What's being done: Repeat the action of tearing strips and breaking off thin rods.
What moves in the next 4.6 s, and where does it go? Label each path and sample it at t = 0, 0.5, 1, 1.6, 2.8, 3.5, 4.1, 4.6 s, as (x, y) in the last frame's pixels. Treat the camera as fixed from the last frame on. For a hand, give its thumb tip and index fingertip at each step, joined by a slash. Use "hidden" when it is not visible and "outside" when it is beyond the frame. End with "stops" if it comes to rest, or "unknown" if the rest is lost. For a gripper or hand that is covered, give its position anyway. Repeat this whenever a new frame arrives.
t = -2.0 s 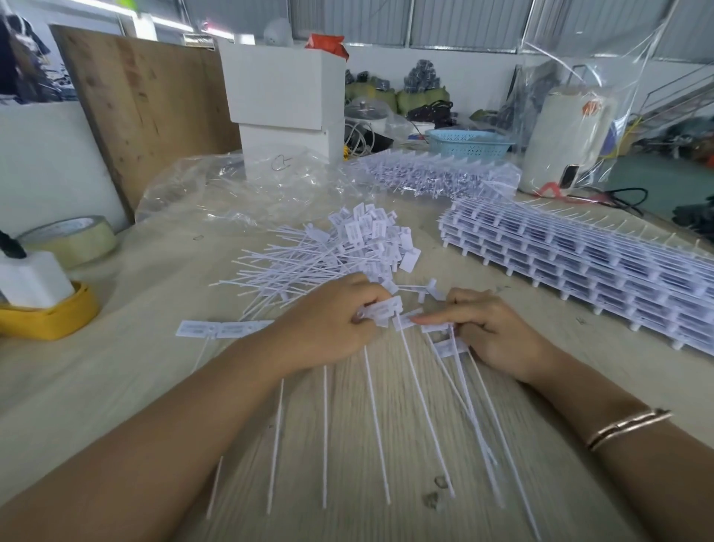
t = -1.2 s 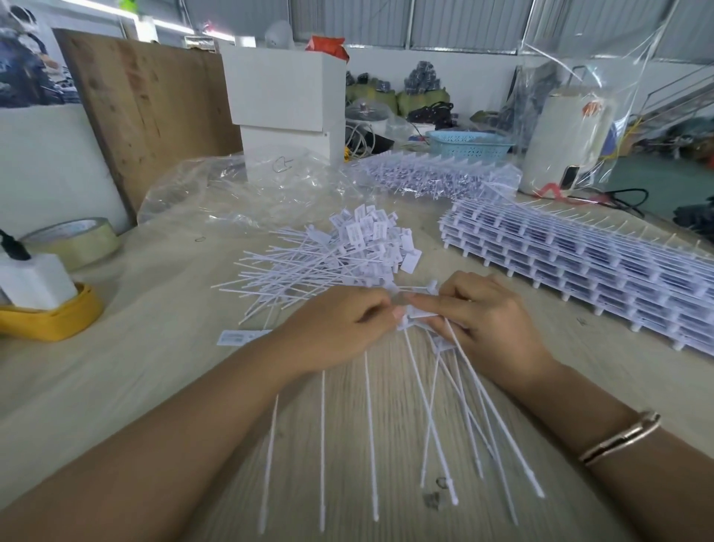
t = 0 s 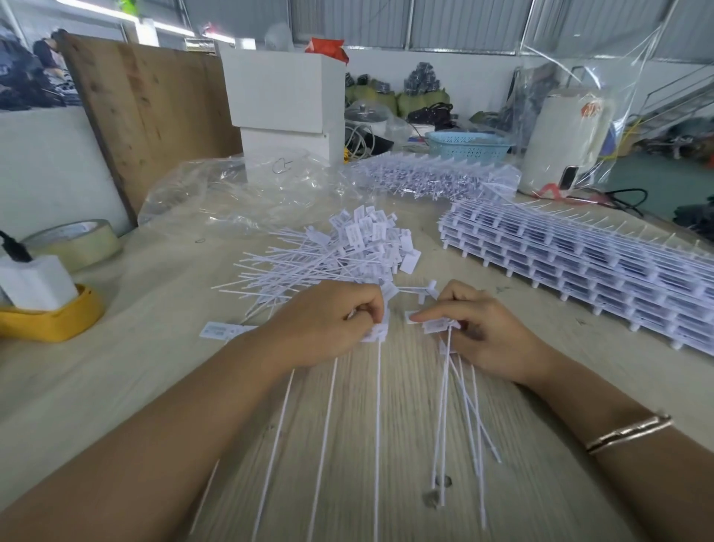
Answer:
white plastic strip of tag ties: (312, 338) (348, 328) (362, 323) (352, 328) (346, 326) (366, 330) (373, 329) (373, 329)
left hand: (369, 313)/(380, 326) (391, 302)/(413, 299) (408, 305)/(395, 319) (407, 323)/(393, 323) (368, 310)/(395, 288) (398, 300)/(398, 315) (405, 312)/(392, 322) (410, 309)/(397, 320)
right hand: (446, 331)/(409, 315) (440, 327)/(410, 287) (426, 306)/(412, 290) (422, 311)/(421, 327) (454, 322)/(411, 321) (422, 312)/(406, 295) (418, 319)/(405, 301) (425, 307)/(408, 290)

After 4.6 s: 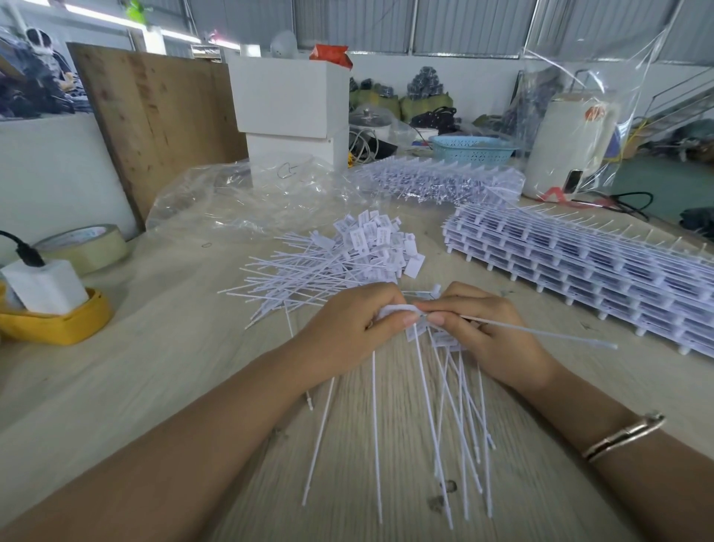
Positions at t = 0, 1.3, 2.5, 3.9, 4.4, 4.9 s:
white plastic strip of tag ties: (377, 333) (385, 333) (392, 329) (398, 317) (414, 324) (408, 329)
left hand: (414, 313)/(401, 324) (403, 315)/(413, 295) (415, 311)/(402, 318) (392, 306)/(409, 288) (407, 306)/(415, 332) (415, 320)/(402, 338)
right hand: (429, 311)/(411, 294) (468, 312)/(428, 292) (433, 303)/(439, 339) (452, 319)/(421, 285) (427, 306)/(416, 291) (425, 313)/(408, 311)

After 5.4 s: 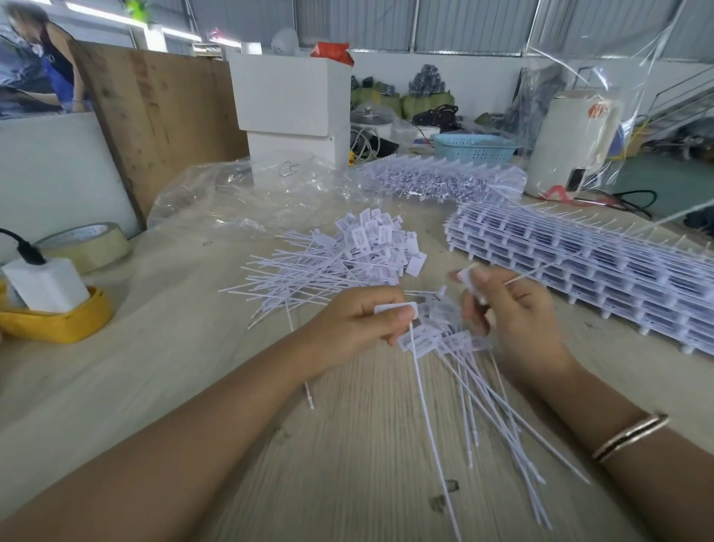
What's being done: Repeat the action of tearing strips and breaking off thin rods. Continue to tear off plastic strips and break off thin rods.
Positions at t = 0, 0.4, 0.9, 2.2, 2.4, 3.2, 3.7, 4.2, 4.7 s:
small bunch of white tag ties: (466, 378) (466, 378) (466, 378) (388, 310) (392, 312) hidden hidden hidden hidden
heap of loose white tag ties: (340, 258) (340, 258) (340, 258) (340, 258) (340, 258) (351, 263) (351, 268) (355, 262) (341, 267)
left hand: (413, 308)/(401, 333) (388, 307)/(367, 329) (398, 282)/(381, 285) (393, 324)/(356, 340) (399, 337)/(362, 339) (310, 259)/(322, 231) (347, 312)/(346, 247) (349, 294)/(383, 247) (478, 279)/(493, 260)
right hand: (469, 270)/(453, 299) (432, 314)/(411, 291) (486, 294)/(443, 287) (454, 350)/(425, 373) (398, 389)/(349, 386) (481, 308)/(449, 315) (457, 326)/(425, 335) (451, 330)/(423, 338) (506, 246)/(505, 228)

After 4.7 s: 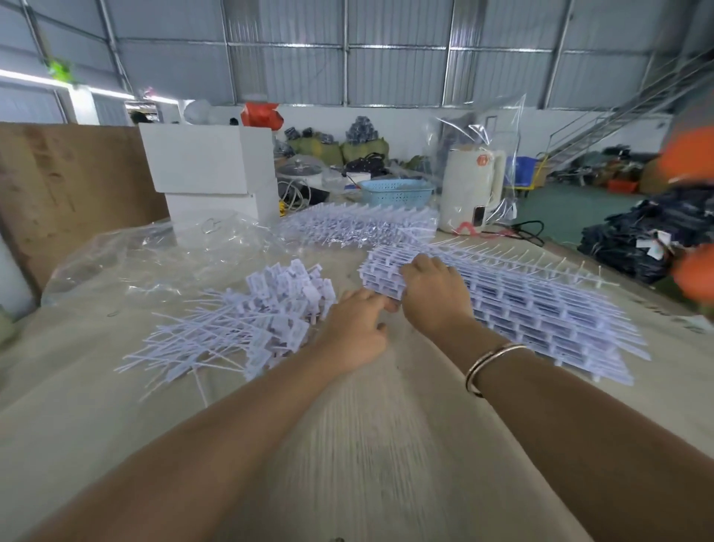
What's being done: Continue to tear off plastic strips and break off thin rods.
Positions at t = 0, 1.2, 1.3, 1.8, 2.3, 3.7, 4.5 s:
white plastic strip of tag ties: (480, 285) (470, 285) (469, 284) (457, 288) (452, 281) (427, 314) (370, 321)
left hand: (382, 320)/(395, 300) (409, 279)/(421, 284) (424, 287)/(430, 288) (407, 287)/(419, 288) (418, 284)/(415, 282) (385, 298)/(378, 298) (320, 258)/(319, 247)
right hand: (404, 287)/(404, 269) (426, 296)/(420, 295) (433, 284)/(423, 292) (437, 293)/(433, 290) (430, 273)/(432, 284) (438, 272)/(425, 264) (450, 286)/(436, 269)

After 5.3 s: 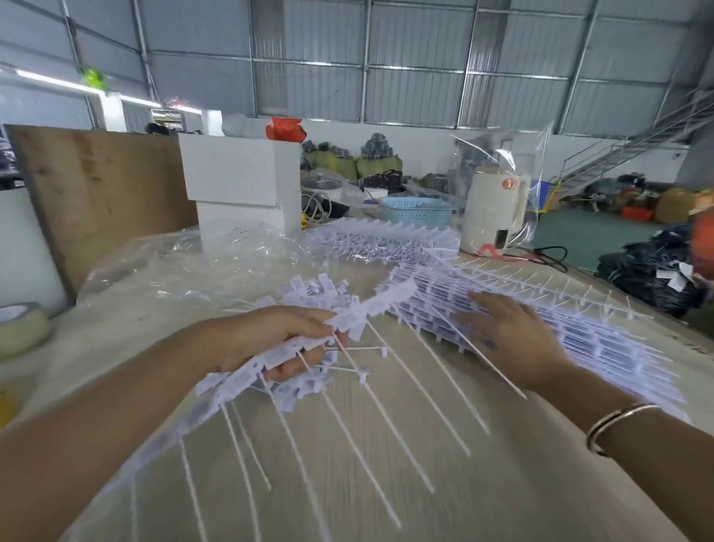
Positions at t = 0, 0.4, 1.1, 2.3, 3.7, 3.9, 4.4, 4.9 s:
white plastic strip of tag ties: (284, 369) (270, 394) (205, 433) (183, 438) (204, 433) (205, 433) (201, 436) (197, 435)
left hand: (338, 340)/(350, 346) (323, 375)/(321, 392) (355, 396)/(369, 383) (352, 365)/(364, 374) (358, 385)/(363, 372) (358, 389)/(366, 382) (359, 385)/(369, 384) (357, 388)/(362, 349)
right hand: (464, 329)/(451, 307) (365, 362)/(368, 378) (372, 390)/(356, 369) (381, 367)/(369, 373) (361, 379)/(359, 382) (361, 376)/(357, 381) (369, 367)/(360, 377) (369, 377)/(367, 387)

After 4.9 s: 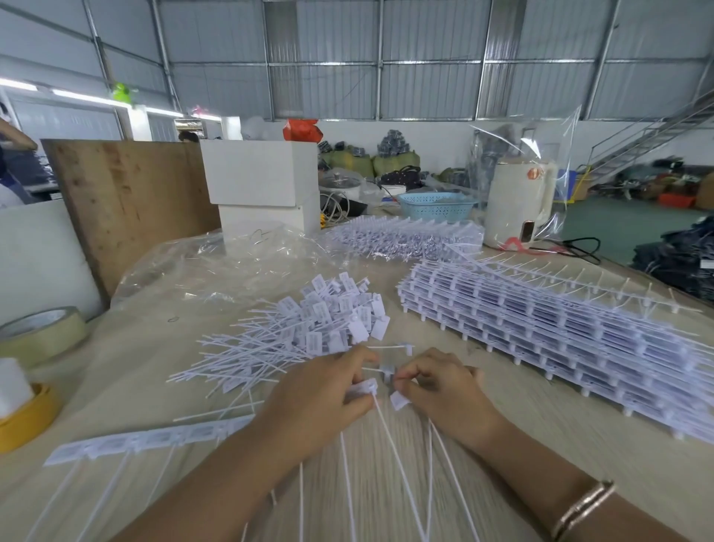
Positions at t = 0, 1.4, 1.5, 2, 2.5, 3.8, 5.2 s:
white plastic strip of tag ties: (223, 436) (248, 419) (248, 419) (242, 421) (250, 421) (280, 417) (302, 402)
left hand: (381, 389)/(385, 349) (366, 384)/(373, 371) (364, 385)/(369, 374) (364, 374)/(368, 372) (378, 392)/(362, 358) (371, 390)/(384, 367) (357, 390)/(370, 365)
right hand: (392, 377)/(391, 387) (377, 381)/(366, 374) (380, 381)/(366, 375) (396, 372)/(379, 362) (383, 367)/(377, 362) (378, 373)/(369, 379) (385, 361)/(389, 386)

